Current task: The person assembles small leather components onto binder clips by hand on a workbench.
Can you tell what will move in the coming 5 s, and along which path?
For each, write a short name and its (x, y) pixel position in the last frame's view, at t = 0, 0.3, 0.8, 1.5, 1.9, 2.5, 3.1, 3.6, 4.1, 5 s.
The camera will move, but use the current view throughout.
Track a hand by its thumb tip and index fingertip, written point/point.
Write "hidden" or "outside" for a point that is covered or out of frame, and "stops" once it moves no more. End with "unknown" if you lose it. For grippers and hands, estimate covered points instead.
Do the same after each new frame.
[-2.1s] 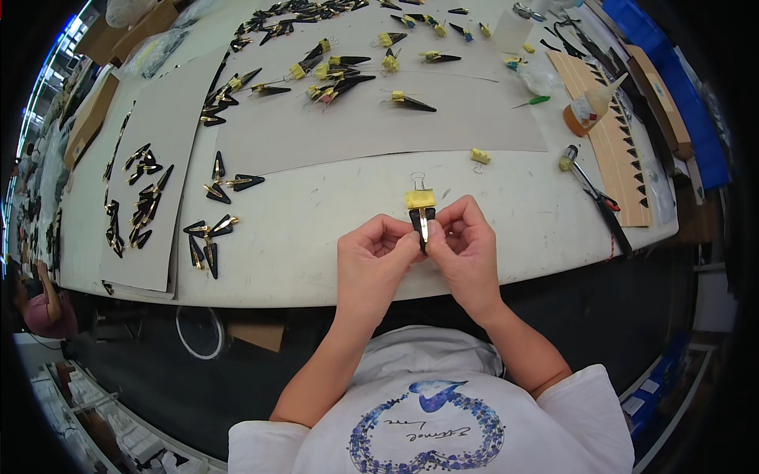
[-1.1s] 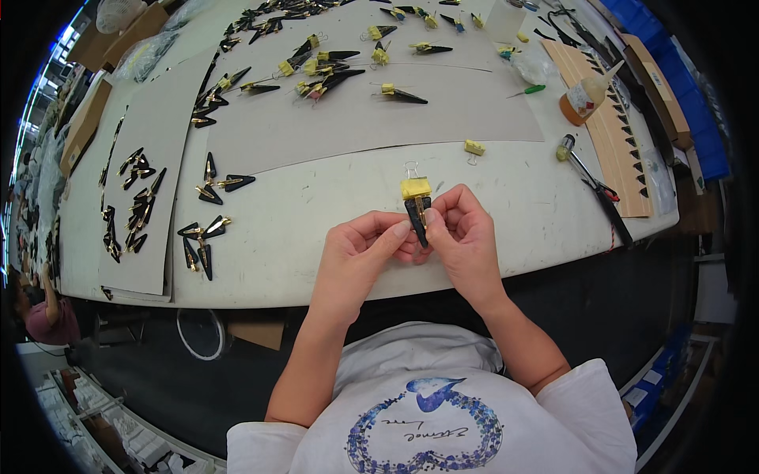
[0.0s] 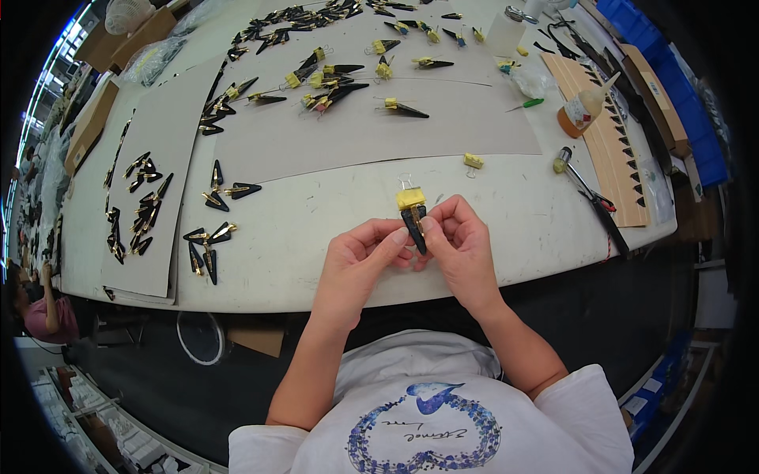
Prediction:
right hand: (424, 220)/(430, 225) (427, 222)/(424, 224) (426, 212)/(422, 214) stops

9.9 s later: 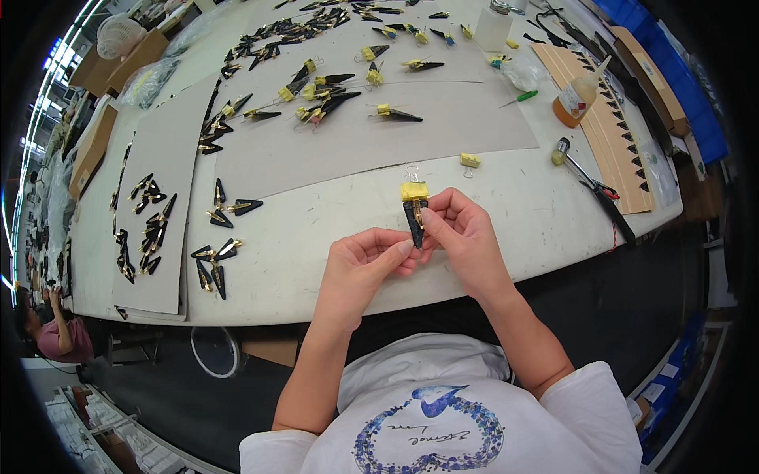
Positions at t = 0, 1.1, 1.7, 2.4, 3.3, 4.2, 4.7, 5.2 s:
black pointed leather piece with yellow binder clip: (415, 205) (410, 217) (393, 215) (397, 215) (395, 212) (403, 218) (404, 217) (417, 225)
left hand: (409, 242)/(414, 239) (406, 241)/(404, 237) (390, 228)/(390, 234) (396, 227)/(394, 234) (393, 225)/(393, 230) (400, 231)/(399, 236) (403, 229)/(400, 231) (415, 234)/(414, 236)
right hand: (422, 211)/(424, 215) (419, 220)/(415, 226) (419, 230)/(409, 226) (421, 231)/(416, 232) (421, 235)/(416, 234) (424, 240)/(423, 240) (423, 228)/(418, 228) (431, 210)/(425, 211)

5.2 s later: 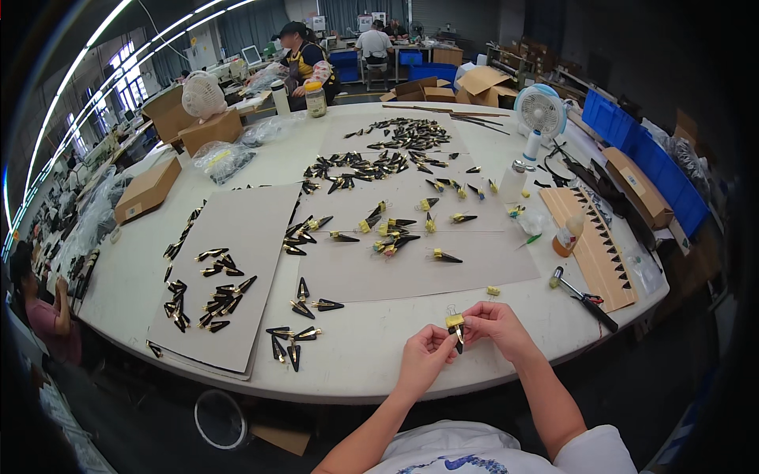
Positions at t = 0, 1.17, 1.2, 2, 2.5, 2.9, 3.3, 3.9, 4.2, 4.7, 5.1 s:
black pointed leather piece with yellow binder clip: (455, 329) (438, 319) (439, 320) (440, 313) (440, 315) (442, 315) (441, 314) (443, 317) (442, 312) (445, 325) (444, 332)
left hand: (454, 336)/(452, 338) (438, 327)/(434, 330) (438, 327)/(434, 330) (439, 321)/(435, 326) (440, 322)/(436, 326) (440, 322)/(436, 326) (440, 321)/(436, 326) (441, 324)/(438, 328) (440, 319)/(436, 324) (444, 332)/(441, 335) (441, 341)/(436, 343)
right hand: (467, 319)/(462, 320) (453, 320)/(449, 323) (453, 319)/(450, 323) (454, 313)/(450, 317) (454, 314)/(450, 318) (455, 313)/(452, 318) (454, 314)/(452, 319) (456, 317)/(451, 321) (455, 310)/(451, 316) (458, 322)/(455, 325) (455, 330)/(453, 334)

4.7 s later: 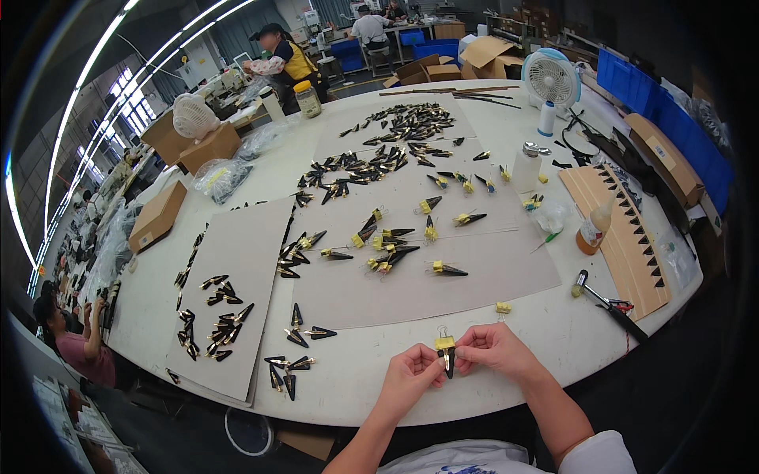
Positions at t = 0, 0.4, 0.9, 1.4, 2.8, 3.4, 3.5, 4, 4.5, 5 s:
black pointed leather piece with yellow binder clip: (446, 352) (444, 359) (432, 363) (452, 374) (440, 357) (409, 342) (406, 344) (429, 355) (399, 342) (404, 350)
flat black leather triangle: (659, 283) (659, 283) (659, 283) (659, 283) (663, 287) (445, 341) (434, 341) (444, 357) (425, 341) (428, 352)
left hand: (444, 359)/(441, 361) (440, 369)/(436, 370) (430, 373)/(426, 369) (447, 386)/(450, 380) (434, 366)/(437, 361) (407, 352)/(421, 343) (401, 354)/(414, 347) (421, 362)/(432, 358) (394, 353)/(406, 345) (400, 360)/(412, 353)
right hand: (459, 348)/(457, 351) (455, 358)/(455, 361) (441, 385)/(435, 363) (458, 392)/(456, 370) (670, 285)/(667, 288) (470, 330)/(468, 333) (458, 331)/(457, 333) (456, 359)/(455, 328) (443, 356)/(437, 339) (447, 361)/(445, 361)

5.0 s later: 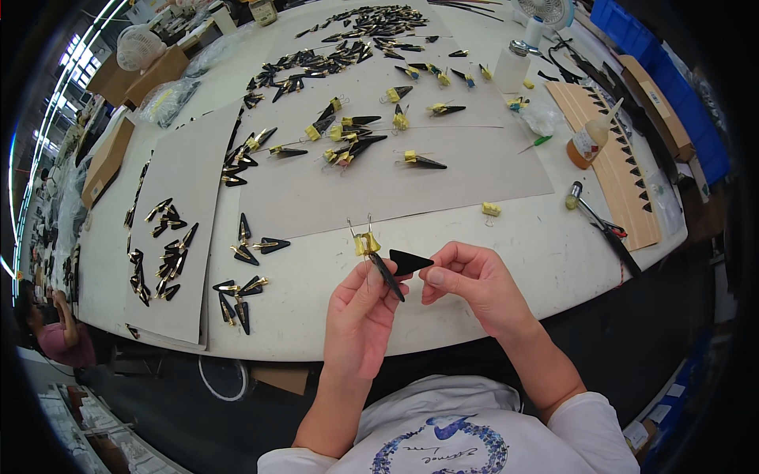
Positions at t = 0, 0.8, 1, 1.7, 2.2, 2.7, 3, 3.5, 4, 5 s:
black pointed leather piece with yellow binder clip: (376, 260) (438, 271) (449, 266) (412, 288) (414, 280) (449, 279) (450, 275) (425, 271) (428, 290) (430, 260)
flat black leather triangle: (408, 262) (476, 274) (492, 267) (420, 300) (451, 295) (464, 286) (462, 275) (425, 250) (428, 258) (439, 256)
left hand: (372, 274)/(386, 263) (430, 276)/(439, 273) (443, 276)/(451, 272) (404, 295)/(413, 292) (406, 293)/(414, 286) (441, 293)/(445, 281) (436, 289)/(441, 277) (413, 286)/(413, 271) (417, 301)/(425, 288) (423, 270)/(422, 265)
right hand: (433, 274)/(429, 274) (460, 276)/(450, 258) (465, 284)/(458, 264) (439, 297)/(435, 287) (463, 279)/(466, 271) (467, 289)/(464, 290) (457, 285)/(461, 282) (444, 278)/(442, 272) (448, 285)/(441, 252) (449, 271)/(446, 265)

